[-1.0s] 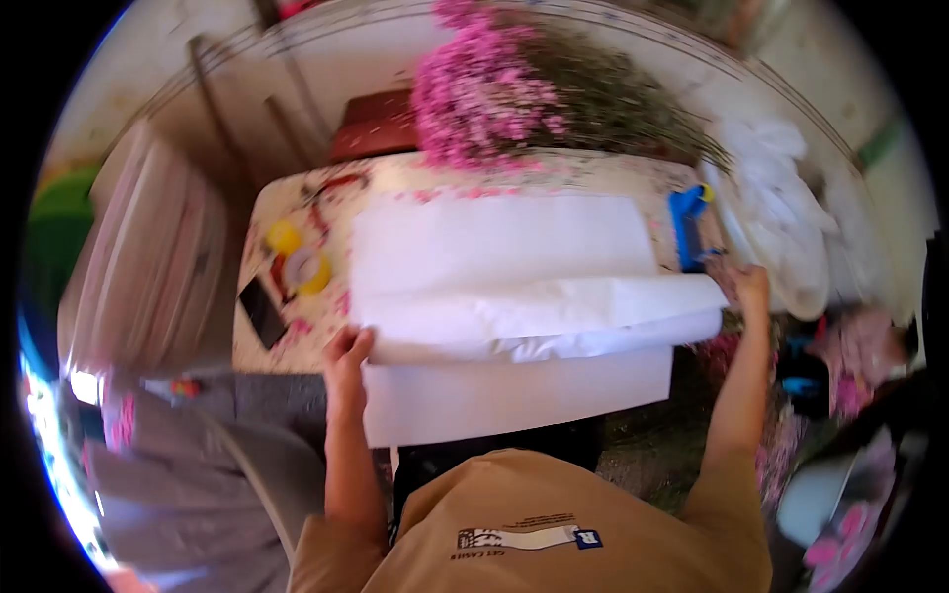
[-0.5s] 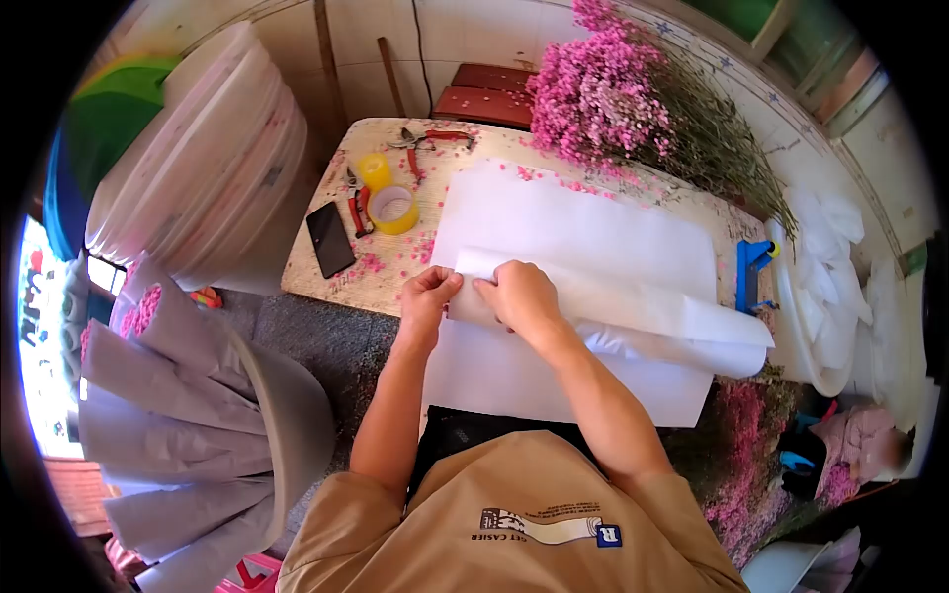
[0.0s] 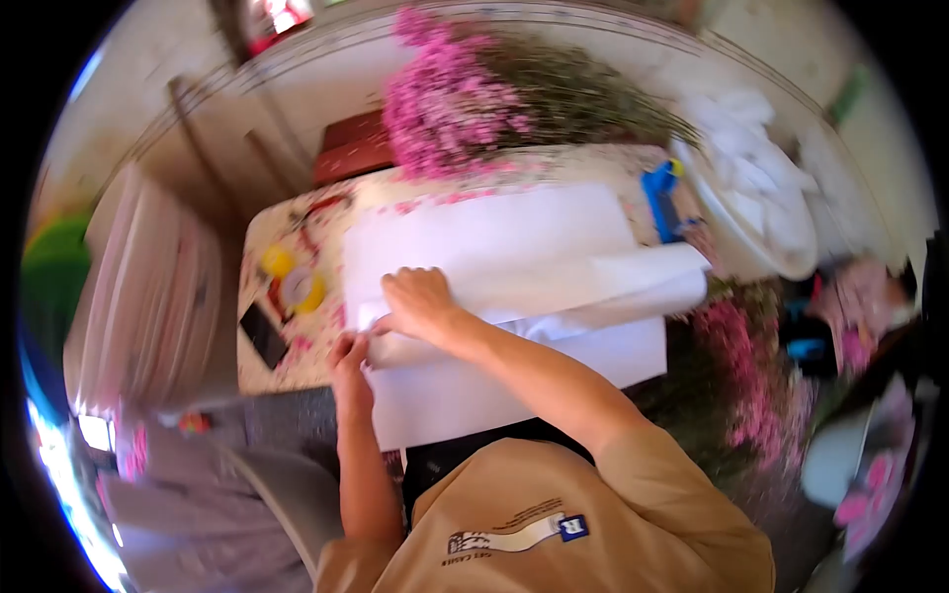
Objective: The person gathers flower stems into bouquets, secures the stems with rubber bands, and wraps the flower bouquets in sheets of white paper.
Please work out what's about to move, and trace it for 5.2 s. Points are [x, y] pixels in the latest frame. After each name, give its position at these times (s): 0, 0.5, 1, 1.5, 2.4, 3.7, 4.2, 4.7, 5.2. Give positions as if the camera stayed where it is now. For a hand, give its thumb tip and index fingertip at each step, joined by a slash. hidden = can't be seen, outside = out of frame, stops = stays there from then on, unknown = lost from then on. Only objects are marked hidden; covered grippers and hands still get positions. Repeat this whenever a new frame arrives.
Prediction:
bouquet wrapped in white paper: [534, 304] [571, 303] [536, 282] [529, 280] [523, 299] [529, 290] [564, 290] [578, 258] [617, 238]
piece of clear tape: hidden hidden hidden hidden hidden hidden hidden [689, 215] [689, 295]
left hand: [365, 337]/[365, 346] [497, 332]/[500, 271] [459, 304]/[469, 254] [500, 302]/[509, 261] [550, 295]/[586, 268] [586, 294]/[621, 286] [626, 309]/[626, 283] [654, 281]/[653, 271] [679, 273]/[677, 274]
right hand: [387, 322]/[402, 290] [572, 322]/[556, 282] [586, 293]/[573, 249] [591, 297]/[584, 257] [639, 302]/[638, 296] [630, 299]/[625, 258] [652, 313]/[645, 294] [690, 204]/[694, 216] [689, 286]/[686, 285]

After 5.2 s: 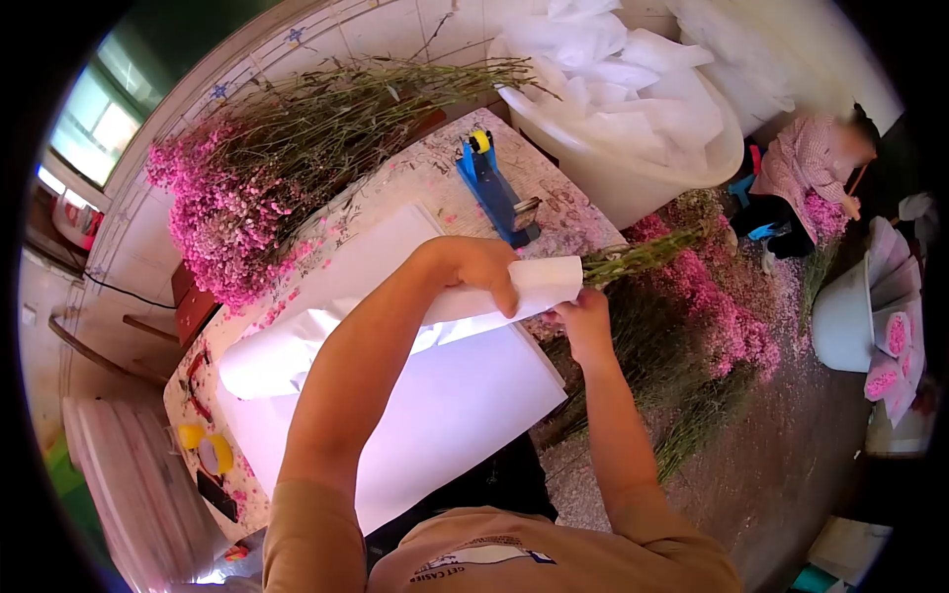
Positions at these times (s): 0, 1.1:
bouquet wrapped in white paper: [403, 314] [411, 364]
left hand: [506, 318]/[518, 302] [527, 334]/[527, 282]
right hand: [550, 300]/[548, 297] [545, 279]/[545, 241]

